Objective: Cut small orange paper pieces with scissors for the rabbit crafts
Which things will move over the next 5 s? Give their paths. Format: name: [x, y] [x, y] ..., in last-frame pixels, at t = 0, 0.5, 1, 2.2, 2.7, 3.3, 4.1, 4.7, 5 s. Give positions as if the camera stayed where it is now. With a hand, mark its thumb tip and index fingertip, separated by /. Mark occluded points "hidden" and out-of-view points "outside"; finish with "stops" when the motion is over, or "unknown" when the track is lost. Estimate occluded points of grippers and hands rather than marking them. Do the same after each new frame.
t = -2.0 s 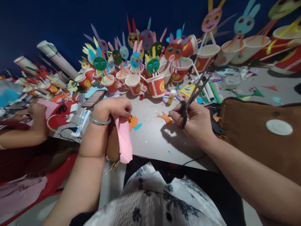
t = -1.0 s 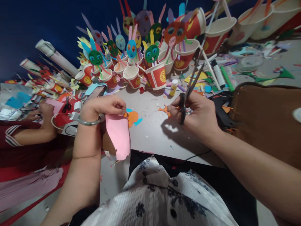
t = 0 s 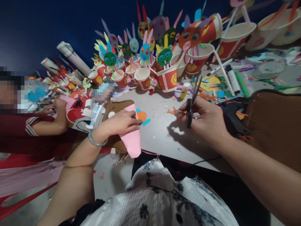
black-handled scissors: [192, 105] [205, 98] [249, 88] [222, 89] [195, 99] [184, 104] stops
pink paper sheet: [131, 136] [135, 133] [145, 135] stops
orange paper scrap: [172, 112] [172, 112] [172, 112] [181, 104] [174, 98] stops
left hand: [139, 127]/[141, 124] [137, 116]/[139, 114] [175, 111]/[176, 107] [183, 107]/[177, 105] [176, 90]/[170, 95] [178, 95]/[171, 99] stops
right hand: [176, 113]/[181, 111] [183, 106]/[188, 107] [207, 92]/[210, 96] [186, 101]/[194, 101] [177, 112]/[184, 108] [169, 118]/[179, 117] [170, 118]/[180, 117] [172, 117]/[181, 118] [172, 116]/[184, 119]

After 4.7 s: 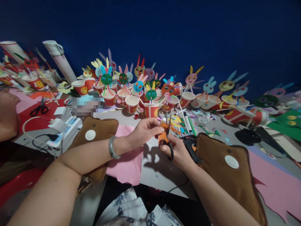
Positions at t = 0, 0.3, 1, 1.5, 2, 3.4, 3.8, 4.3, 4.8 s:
orange paper scrap: [163, 131] [162, 131] [160, 130] [160, 129] [160, 127] [159, 125] [158, 125] [156, 124] [154, 123]

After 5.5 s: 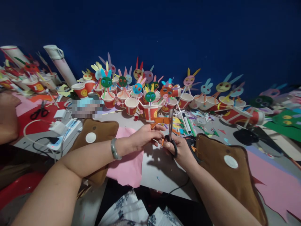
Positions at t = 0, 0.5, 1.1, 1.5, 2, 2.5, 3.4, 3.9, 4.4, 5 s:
black-handled scissors: [171, 134] [165, 136] stops
orange paper scrap: [161, 121] [155, 123] [154, 124] [153, 122] [153, 120] [153, 121] [154, 119] [153, 121] [155, 119] [157, 119]
left hand: [165, 136]/[165, 130] [164, 125]/[160, 129] [163, 125]/[160, 127] [162, 125]/[160, 129] [160, 123]/[159, 125] [162, 124]/[159, 127] [162, 124]/[159, 127] [164, 126]/[161, 131] [162, 124]/[160, 128] [155, 117]/[158, 126]
right hand: [163, 141]/[167, 147] [156, 146]/[165, 150] stops

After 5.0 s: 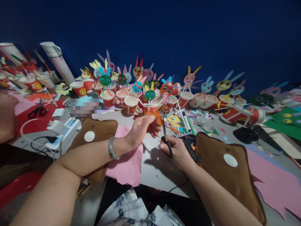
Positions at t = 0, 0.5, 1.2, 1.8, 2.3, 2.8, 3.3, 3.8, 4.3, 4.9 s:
left hand: [155, 116]/[158, 124] [162, 124]/[158, 127] [162, 124]/[156, 126] [160, 123]/[156, 124] [158, 118]/[157, 123] [162, 123]/[156, 127] stops

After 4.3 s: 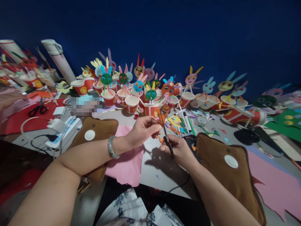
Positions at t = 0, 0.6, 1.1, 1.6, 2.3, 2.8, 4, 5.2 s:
orange paper scrap: [162, 119] [163, 118] [163, 119] [163, 120] [162, 121] [159, 122] [157, 123] [157, 123]

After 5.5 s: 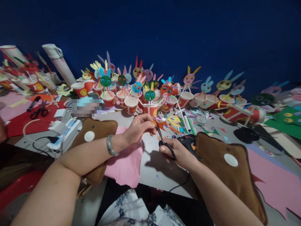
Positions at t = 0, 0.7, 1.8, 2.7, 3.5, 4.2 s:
black-handled scissors: [163, 140] [182, 131] [183, 131] [185, 132] [185, 132] [165, 140]
orange paper scrap: [155, 124] [158, 139] [160, 136] [160, 133] [163, 136] [158, 127]
left hand: [156, 125]/[151, 125] [156, 139]/[156, 140] [163, 128]/[161, 137] [166, 134]/[161, 141] [163, 136]/[162, 138] [158, 130]/[156, 130]
right hand: [158, 147]/[167, 157] [168, 135]/[171, 140] [166, 136]/[170, 134] [166, 136]/[171, 133] [166, 136]/[171, 135] [156, 148]/[161, 149]

